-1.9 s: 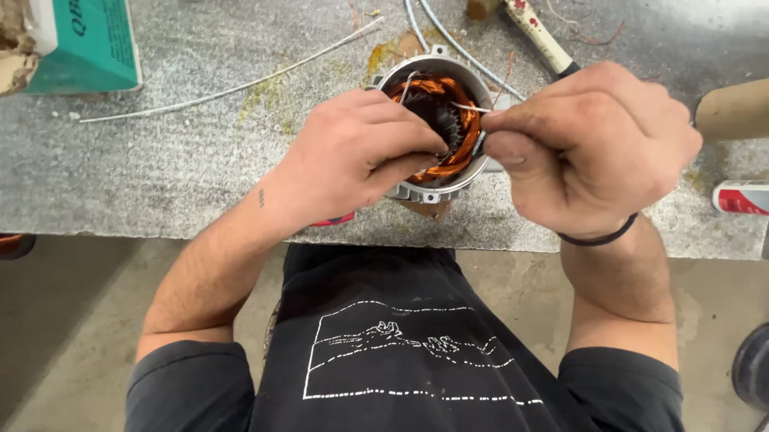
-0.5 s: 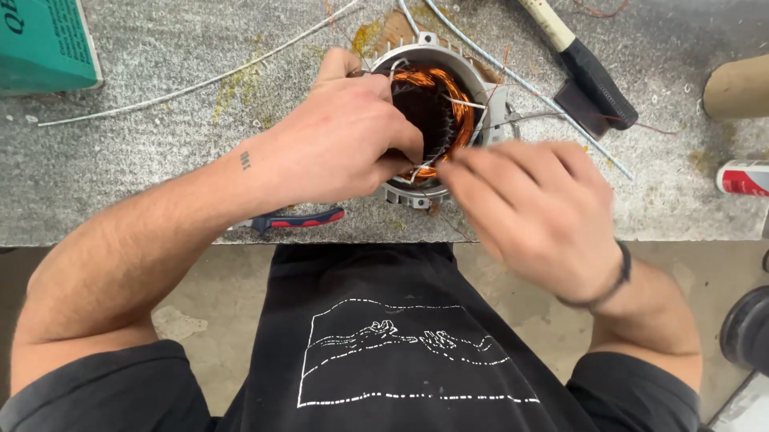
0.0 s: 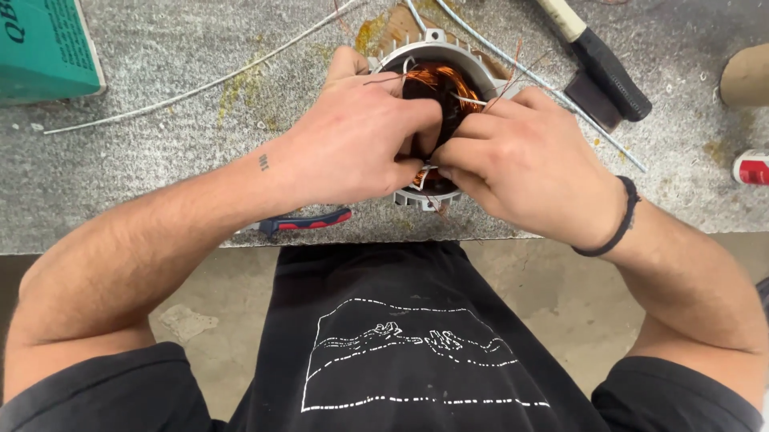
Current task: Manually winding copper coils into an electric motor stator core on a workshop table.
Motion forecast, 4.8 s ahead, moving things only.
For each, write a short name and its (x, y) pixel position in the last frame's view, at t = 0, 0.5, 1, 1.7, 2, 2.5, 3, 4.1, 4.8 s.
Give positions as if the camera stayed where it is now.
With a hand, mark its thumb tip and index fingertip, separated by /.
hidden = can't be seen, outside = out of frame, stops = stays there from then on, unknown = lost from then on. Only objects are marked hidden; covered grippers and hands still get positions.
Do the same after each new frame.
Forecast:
left hand: (411, 164)/(411, 152) (414, 150)/(418, 156) (420, 166)/(419, 152) (430, 180)/(419, 159) (408, 160)/(419, 140) (403, 142)/(415, 135) (431, 184)/(459, 136) (383, 160)/(380, 148) (376, 130)/(381, 126)
right hand: (449, 176)/(448, 165) (489, 190)/(479, 159) (503, 159)/(488, 141) (591, 263)/(528, 155) (574, 142)/(491, 118) (485, 190)/(484, 173) (483, 187)/(480, 177) (485, 197)/(485, 186) (486, 197)/(483, 187)

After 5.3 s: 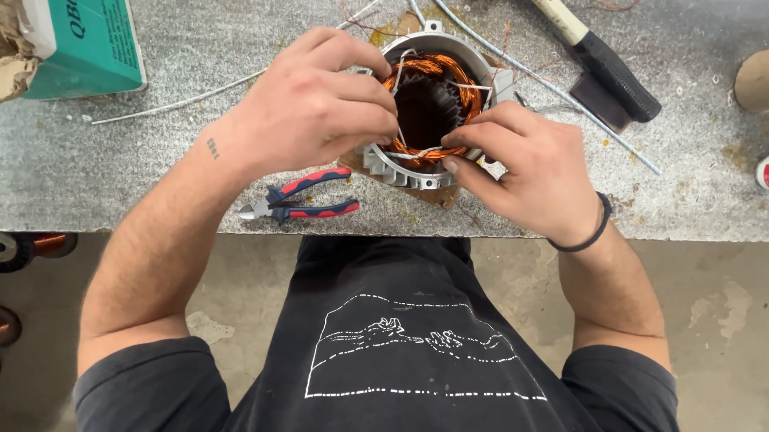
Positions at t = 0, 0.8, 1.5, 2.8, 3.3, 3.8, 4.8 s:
left hand: (376, 138)/(386, 128) (395, 158)/(400, 141) (390, 137)/(397, 120) (400, 155)/(403, 144) (411, 159)/(416, 138) (419, 166)/(408, 156) (413, 169)/(406, 162)
right hand: (450, 161)/(452, 139) (426, 170)/(434, 155) (521, 183)/(529, 180) (424, 168)/(431, 152) (440, 170)/(442, 157) (446, 167)/(448, 156) (484, 170)/(475, 161)

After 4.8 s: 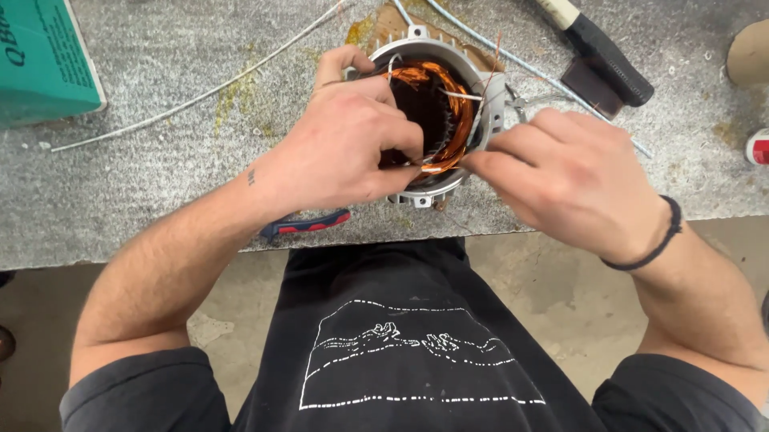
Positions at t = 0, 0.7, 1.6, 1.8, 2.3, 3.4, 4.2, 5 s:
left hand: (414, 173)/(406, 166) (412, 176)/(407, 168) (309, 205)/(311, 184) (341, 216)/(342, 197) (393, 188)/(396, 178) (399, 194)/(410, 166) (402, 194)/(410, 180) (406, 188)/(397, 181)
right hand: (487, 171)/(478, 163) (619, 134)/(616, 124) (520, 255)/(521, 249) (466, 257)/(465, 256) (540, 250)/(543, 251) (429, 201)/(431, 183) (489, 165)/(491, 144) (444, 154)/(431, 150)

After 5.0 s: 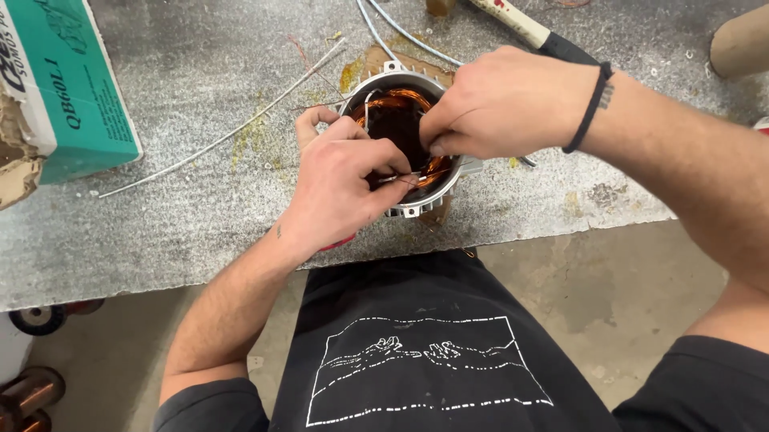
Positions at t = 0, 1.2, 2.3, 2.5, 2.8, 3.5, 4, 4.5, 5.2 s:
long white insulating sleeve: (234, 133) (234, 133) (234, 133) (224, 106) (232, 93) (275, 132) (291, 152) (293, 165) (289, 169)
red and blue cutting pliers: (336, 242) (336, 242) (336, 242) (336, 242) (336, 242) (309, 247) (290, 257) stops
left hand: (412, 182)/(402, 176) (408, 183)/(401, 174) (122, 206)/(102, 187) (120, 170)/(114, 163) (178, 204)/(175, 199) (228, 288)/(246, 261) (225, 293)/(243, 259) stops

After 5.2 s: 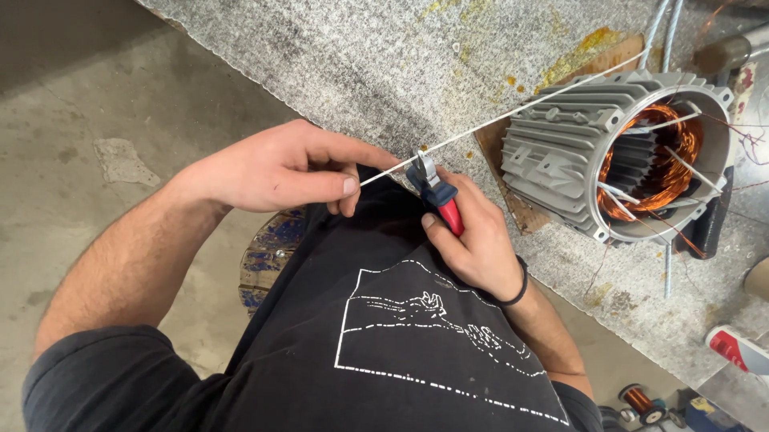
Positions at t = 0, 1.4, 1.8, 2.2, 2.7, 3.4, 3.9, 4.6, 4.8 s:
long white insulating sleeve: (505, 115) (480, 135) (484, 135) (438, 58) (680, 148) outside outside outside outside
red and blue cutting pliers: (436, 193) (429, 211) (428, 205) (409, 174) (463, 192) stops
left hand: (352, 185)/(398, 168) (334, 218)/(388, 188) (329, 208)/(381, 174) (302, 150)/(339, 96) (436, 211)/(464, 206) (723, 184)/(743, 181) (651, 165)/(658, 159) (649, 168)/(660, 152) (646, 160)/(657, 149)
right hand: (430, 220)/(437, 182) (433, 232)/(430, 183) (434, 229)/(436, 174) (412, 206)/(430, 147) (502, 238)/(544, 155) outside outside (688, 195)/(706, 194) (692, 185)/(713, 193)

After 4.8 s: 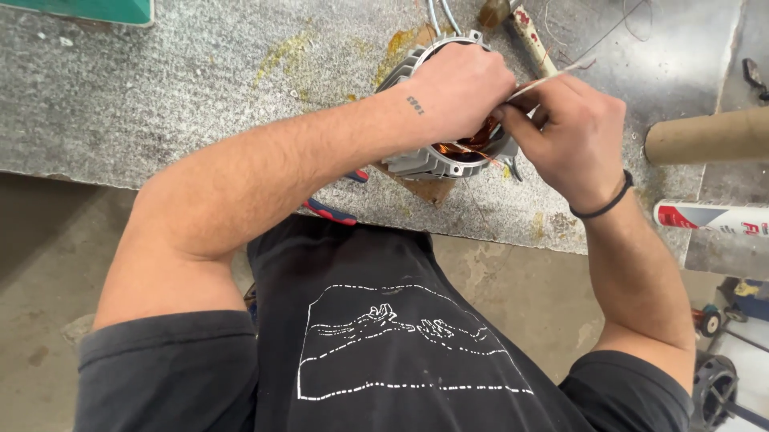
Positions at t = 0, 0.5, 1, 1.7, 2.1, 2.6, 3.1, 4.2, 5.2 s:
long white insulating sleeve: (607, 38) (659, 161) (533, 299) (450, 311) (390, 302) (407, 304) (135, 310) (218, 214) (257, 200)
red and blue cutting pliers: (324, 202) (324, 202) (324, 202) (324, 202) (324, 202) (324, 202) (324, 202) (309, 186) (296, 201)
left hand: (479, 109)/(480, 98) (480, 109)/(477, 99) (487, 115)/(484, 102) (491, 119)/(483, 106) (484, 128)/(477, 111) (478, 117)/(477, 108) (239, 190)/(237, 178) (243, 193)/(240, 189) (245, 210)/(252, 209)
right hand: (501, 110)/(517, 107) (500, 118)/(508, 110) (500, 145)/(496, 136) (492, 146)/(502, 137) (483, 153)/(499, 141) (483, 158)/(475, 150) (387, 266)/(388, 256) (317, 221)/(312, 155) (313, 202)/(289, 168)

